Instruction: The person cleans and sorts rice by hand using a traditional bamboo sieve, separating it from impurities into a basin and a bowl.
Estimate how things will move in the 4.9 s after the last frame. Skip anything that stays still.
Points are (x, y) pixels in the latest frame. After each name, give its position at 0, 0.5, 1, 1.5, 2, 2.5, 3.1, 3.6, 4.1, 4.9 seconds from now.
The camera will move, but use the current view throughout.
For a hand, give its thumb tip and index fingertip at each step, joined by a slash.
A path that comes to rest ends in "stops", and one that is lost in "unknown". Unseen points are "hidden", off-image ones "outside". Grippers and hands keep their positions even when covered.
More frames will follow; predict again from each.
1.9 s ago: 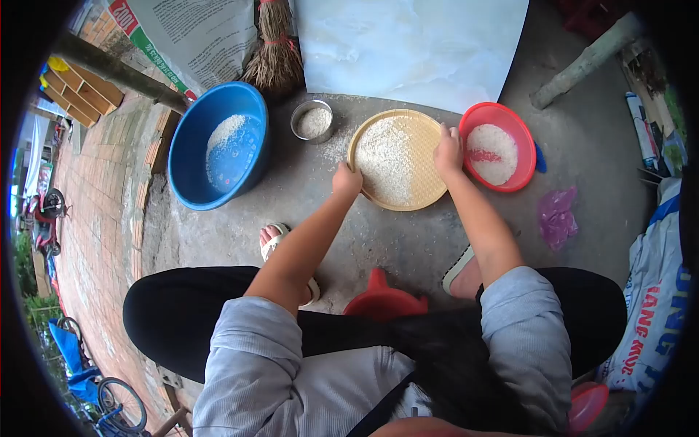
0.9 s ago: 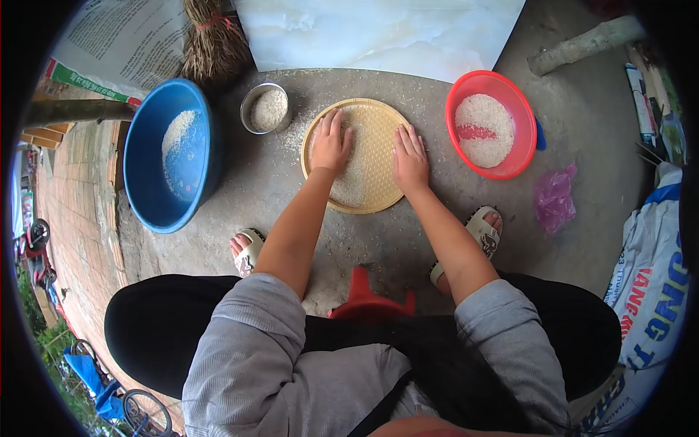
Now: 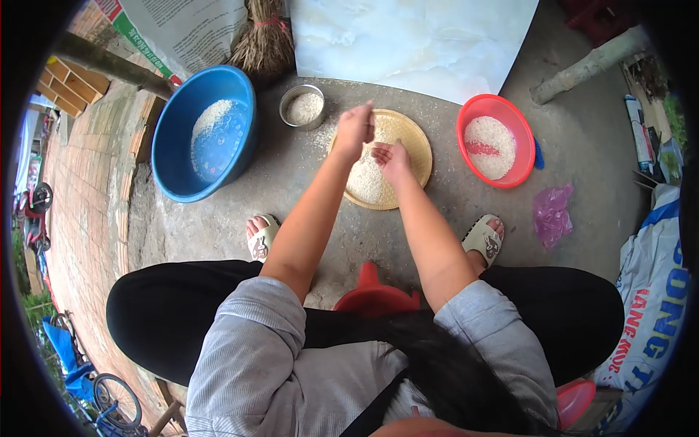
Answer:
round bamboo sieve: (381, 158) (381, 158) (381, 158) (381, 158) (381, 158) (381, 158) (384, 161) (390, 145) (408, 158) (390, 148)
left hand: (369, 104)/(369, 122) (367, 156)/(362, 136) (369, 151)/(363, 134) (368, 143)/(361, 125) (403, 143)/(401, 123) (373, 156)/(367, 135) (333, 149)/(327, 149) (337, 128)/(334, 123) (353, 138)/(345, 132) (406, 258)/(420, 258)
right hand: (396, 139)/(377, 145) (398, 129)/(397, 144) (286, 83)/(298, 89) (417, 135)/(422, 120) (423, 139)/(426, 123) (421, 155)/(428, 132) (430, 166)/(432, 166) (450, 146)/(448, 155) (455, 162)/(451, 172) (438, 167)/(441, 162)

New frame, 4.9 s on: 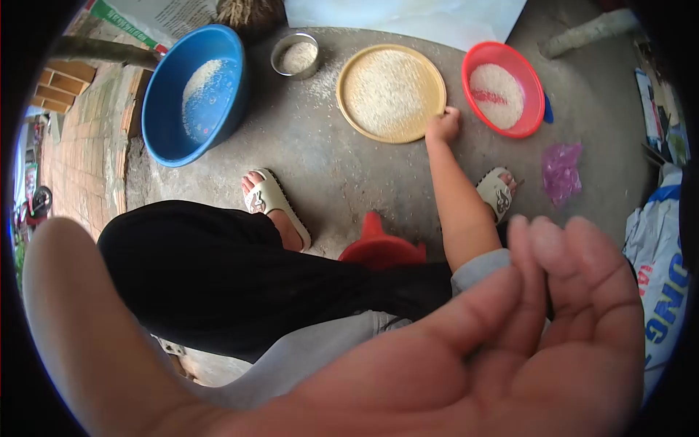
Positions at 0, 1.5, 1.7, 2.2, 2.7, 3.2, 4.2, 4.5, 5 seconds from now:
left hand: (416, 190)/(434, 189) (370, 78)/(365, 69) (351, 64)/(366, 63) (362, 63)/(373, 64) (357, 64)/(369, 65) (358, 62)/(371, 64) (357, 65)/(358, 72) (361, 71)/(370, 73) (356, 66)/(349, 78)
right hand: (442, 112)/(446, 108) (381, 75)/(380, 72) (360, 71)/(357, 66) (373, 77)/(371, 72) (400, 85)/(399, 78) (394, 71)/(397, 57) (405, 92)/(409, 86) (390, 79)/(392, 77) (397, 97)/(402, 88)

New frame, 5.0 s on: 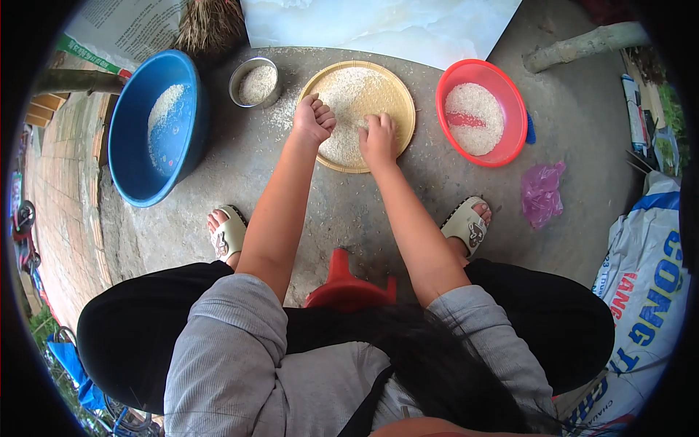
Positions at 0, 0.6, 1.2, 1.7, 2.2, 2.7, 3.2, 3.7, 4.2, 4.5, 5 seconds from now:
left hand: (317, 95)/(309, 111) (324, 90)/(329, 96) (327, 98)/(339, 100) (317, 95)/(314, 107) (318, 92)/(314, 106) (259, 62)/(256, 65) (353, 127)/(355, 119) (327, 91)/(326, 99) (322, 60)/(329, 67) (301, 48)/(307, 73) (243, 44)/(246, 54)
right hand: (363, 128)/(369, 118) (356, 102)/(353, 98) (338, 117)/(339, 114) (364, 137)/(368, 136) (358, 113)/(370, 93) (362, 121)/(381, 101) (366, 118)/(378, 98) (373, 117)/(378, 99) (370, 115)/(375, 97) (369, 114)/(374, 97) (377, 114)/(378, 100)

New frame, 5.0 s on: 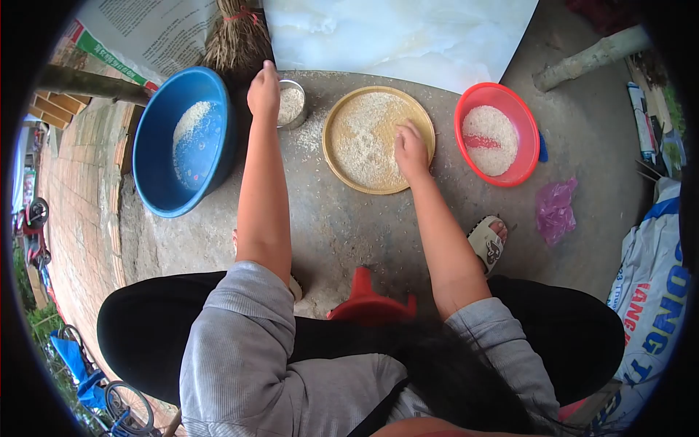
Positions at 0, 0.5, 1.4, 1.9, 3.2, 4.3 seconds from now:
round bamboo sieve: (379, 140) (378, 143) (342, 12) (376, 47) (391, 46) (392, 61)
left hand: (273, 67)/(275, 76) (326, 137)/(317, 138) (140, 29)/(153, 50) (247, 0)/(257, 24) outside/(272, 9) (274, 10)/(286, 28)
right hand: (400, 137)/(400, 124) (427, 156)/(431, 149) outside/(499, 1) (510, 57)/(499, 63) (521, 56)/(505, 63) (535, 89)/(512, 92)

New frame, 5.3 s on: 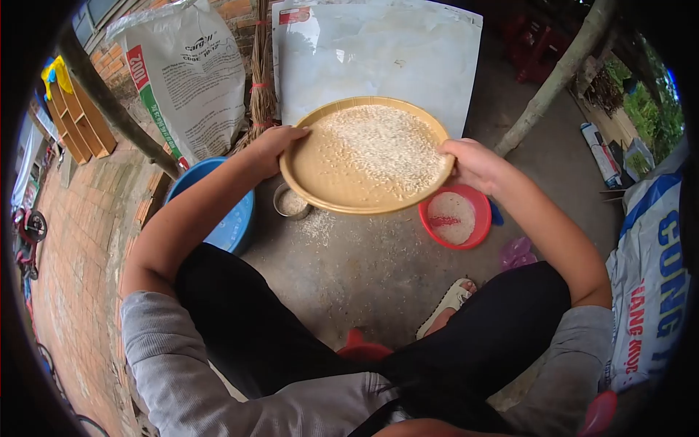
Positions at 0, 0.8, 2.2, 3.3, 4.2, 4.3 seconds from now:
round bamboo sieve: (367, 155) (380, 153) (416, 161) (391, 169) (367, 109) (367, 118)
left hand: (308, 129)/(313, 137) (320, 129)/(325, 136) (353, 130)/(354, 134) (335, 139)/(337, 147) (288, 88)/(285, 101) (287, 93)/(286, 103)
right hand: (439, 150)/(430, 156) (449, 149)/(440, 155) (480, 158)/(472, 163) (461, 167)/(454, 173) (438, 101)/(431, 106) (445, 118)/(437, 122)

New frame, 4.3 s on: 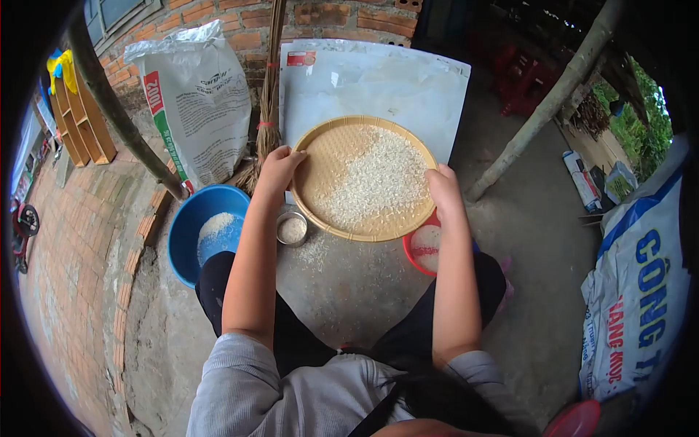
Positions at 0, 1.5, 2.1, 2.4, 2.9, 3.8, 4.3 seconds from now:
left hand: (303, 153)/(301, 161) (310, 164)/(314, 168) (313, 165)/(312, 170) (313, 167)/(314, 167) (307, 163)/(306, 167) (315, 170)/(315, 171) (303, 158)/(305, 159)

